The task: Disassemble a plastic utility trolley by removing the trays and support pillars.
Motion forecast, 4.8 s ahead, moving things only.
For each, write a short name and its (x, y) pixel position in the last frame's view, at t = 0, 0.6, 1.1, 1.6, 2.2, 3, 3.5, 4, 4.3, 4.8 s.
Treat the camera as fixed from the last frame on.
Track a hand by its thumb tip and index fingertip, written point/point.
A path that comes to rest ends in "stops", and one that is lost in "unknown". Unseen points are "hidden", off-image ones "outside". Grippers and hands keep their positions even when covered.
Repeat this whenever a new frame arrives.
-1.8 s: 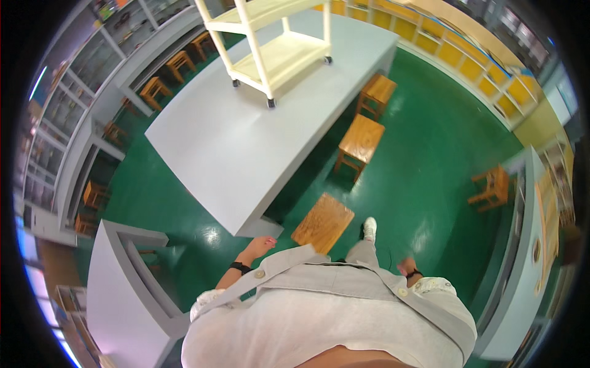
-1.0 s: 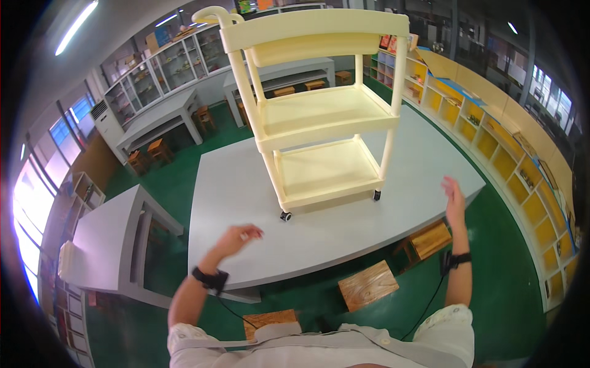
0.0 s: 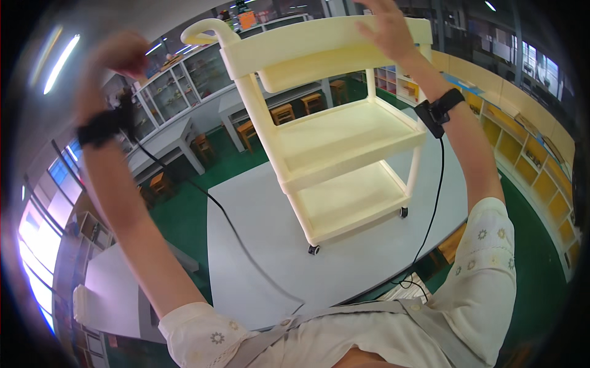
cream trolley frame with shelves and wheels: (343, 143) (339, 147) (344, 150) (367, 142) (365, 140) (359, 145) (349, 153) (339, 161) (332, 166) (327, 162)
cream top tray with handle: (323, 39) (314, 41) (327, 37) (336, 39) (348, 38) hidden hidden hidden (317, 39) (301, 39)
cream plastic drawer bin: (324, 67) (331, 68) (316, 75) (309, 66) (337, 68) (221, 198) (246, 289) (240, 289) (245, 290) (245, 290)
left hand: (145, 48)/(142, 62) (240, 59)/(238, 38) (289, 52)/(269, 19) (397, 60)/(395, 41) (296, 40)/(300, 51) (187, 208)/(193, 204) (220, 302)/(219, 296) (219, 281)/(210, 274) (180, 131)/(171, 114) (198, 100)/(225, 102)
right hand: (366, 10)/(369, 0) (353, 15)/(351, 10) (442, 1)/outside (399, 5)/(388, 12) (366, 5)/(374, 15) (364, 3)/outside unknown

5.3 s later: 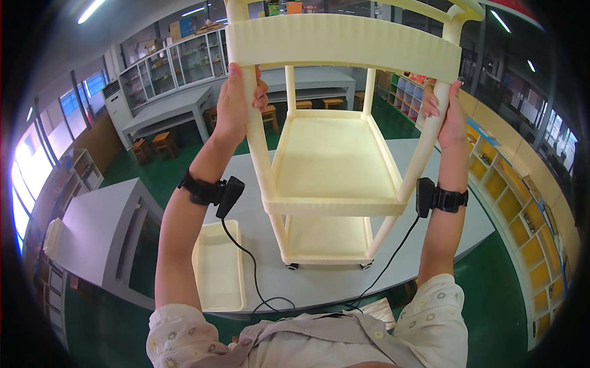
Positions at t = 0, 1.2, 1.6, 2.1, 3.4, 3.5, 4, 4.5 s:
cream trolley frame with shelves and wheels: (334, 164) (325, 155) (330, 148) (350, 164) (345, 165) (335, 168) (322, 169) (327, 170)
cream top tray with handle: (343, 42) (324, 39) (331, 43) (346, 47) (346, 43) (340, 40) (327, 36) (333, 37)
left hand: (230, 59)/(261, 74) (255, 74)/(248, 71) (258, 57)/(277, 67) (207, 69)/(234, 74) (206, 71)/(228, 79) (207, 70)/(232, 76) (207, 67)/(231, 71) (207, 64)/(231, 72)
right hand: (459, 78)/(431, 80) (329, 75)/(311, 65) (391, 90)/(394, 70) (454, 78)/(436, 78) (466, 69)/(449, 78) (465, 69)/(450, 75) (464, 67)/(452, 81) (463, 65)/(453, 79)

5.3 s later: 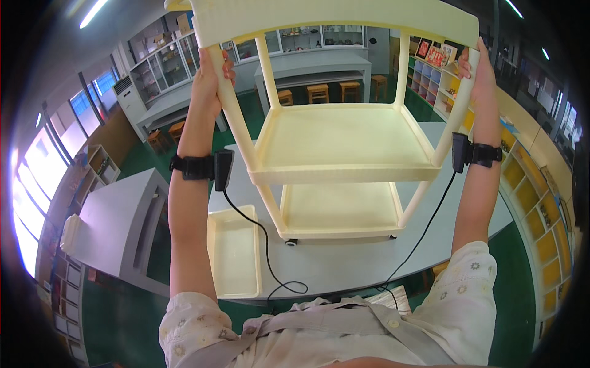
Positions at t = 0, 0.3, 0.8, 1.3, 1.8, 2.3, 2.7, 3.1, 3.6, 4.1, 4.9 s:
cream trolley frame with shelves and wheels: (341, 149) (346, 142) (345, 139) (354, 142) (326, 135) (324, 134) (338, 133) (331, 132) (329, 130) (346, 131) (341, 146)
cream top tray with handle: (336, 14) (338, 6) (343, 3) (363, 8) (307, 14) (305, 13) (330, 14) (324, 15) outside (331, 6) (307, 19)
left hand: (201, 44)/(228, 55) (198, 39)/(219, 52) (219, 35)/(218, 49) (262, 37)/(252, 27) (280, 38)/outside (333, 29)/outside (326, 21)/outside (316, 22)/outside outside (270, 6)/outside (177, 36)/(183, 22)
right hand: (478, 38)/(467, 54) (476, 35)/(464, 52) (449, 39)/(424, 36) (403, 67)/(403, 59) (394, 30)/(358, 39) (386, 25)/(356, 42) (373, 27)/(348, 41) (363, 24)/(340, 40) (349, 22)/(329, 40) (278, 54)/(275, 43) (432, 37)/(418, 44)

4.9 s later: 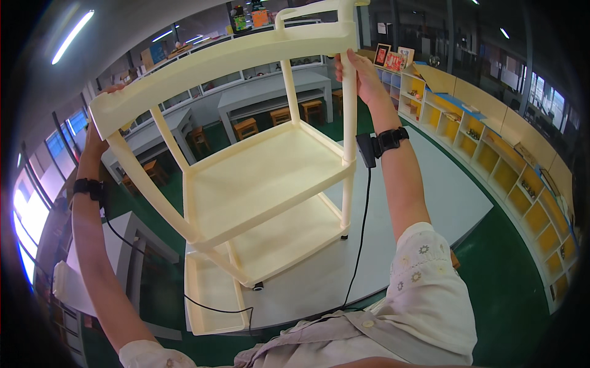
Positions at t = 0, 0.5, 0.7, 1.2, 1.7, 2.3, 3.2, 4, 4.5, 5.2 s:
cream trolley frame with shelves and wheels: (265, 184) (268, 185) (268, 185) (265, 189) (262, 189) (262, 191) (268, 190) (277, 187) (281, 185) (275, 194)
cream top tray with handle: (226, 60) (223, 57) (222, 54) (220, 52) (220, 52) (216, 47) (230, 31) (238, 53) (237, 57) (110, 72)
left hand: (113, 102)/(118, 86) (116, 101)/(115, 82) (113, 92)/(109, 73) (106, 94)/(105, 75) (104, 90)/(105, 76) (95, 93)/(95, 86) (98, 64)/(100, 45) (105, 72)/(100, 39) (91, 87)/(85, 61) unknown
right hand: (352, 47)/(339, 58) (352, 45)/(341, 60) (354, 43)/(344, 60) (353, 41)/(347, 60) (366, 42)/(342, 52) (365, 27)/(340, 43) (381, 7)/(356, 16) (388, 38)/(361, 38) (390, 38)/(367, 33) outside

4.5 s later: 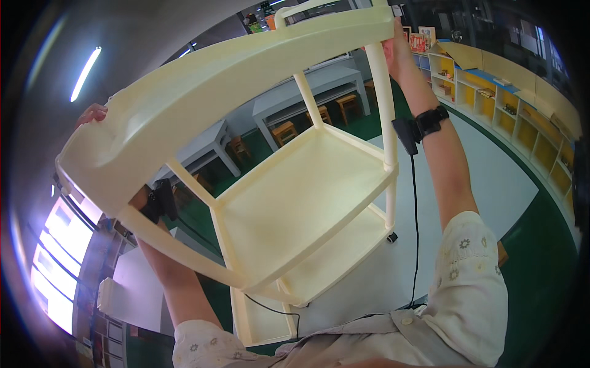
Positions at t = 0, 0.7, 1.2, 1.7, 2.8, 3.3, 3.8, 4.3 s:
cream trolley frame with shelves and wheels: (304, 202) (302, 211) (304, 217) (356, 190) (414, 167) stops
cream top tray with handle: (226, 83) (118, 118) hidden hidden (302, 270) (298, 271) (297, 279) (307, 286)
cream plastic drawer bin: (263, 315) (263, 315) (263, 315) (263, 315) (263, 315) (263, 315) (263, 315) (226, 292)
left hand: (96, 145)/(87, 120) (43, 160)/(45, 145) unknown
right hand: (395, 19)/(369, 19) outside (330, 238)/(313, 216) (381, 195)/(371, 175) (398, 225)/(400, 218) (319, 231)/(320, 226) (330, 208)/(331, 201) (346, 221)/(352, 214)

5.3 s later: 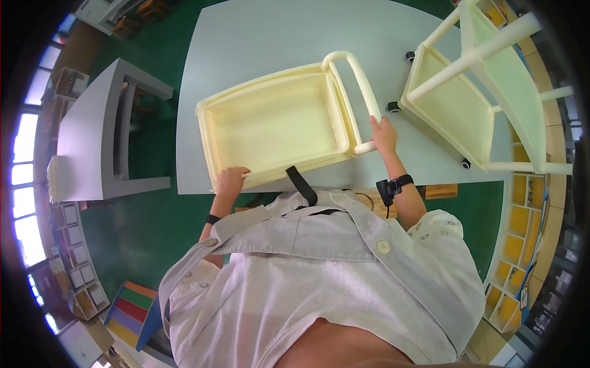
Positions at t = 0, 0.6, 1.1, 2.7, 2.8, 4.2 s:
cream top tray with handle: (281, 124) (278, 129) (277, 131) (278, 127) (278, 127) (275, 102)
cream plastic drawer bin: (275, 124) (270, 126) (270, 126) (270, 126) (270, 126) (266, 90)
left hand: (245, 177)/(248, 169) (316, 172)/(327, 155) (319, 168)/(329, 152) (321, 166)/(330, 150) (321, 166)/(331, 150) (257, 153)/(271, 149)
right hand: (371, 115)/(378, 124) (349, 154)/(357, 141) (351, 158)/(364, 149) (329, 65)/(327, 59) (329, 65)/(327, 59) (345, 92)/(344, 92)

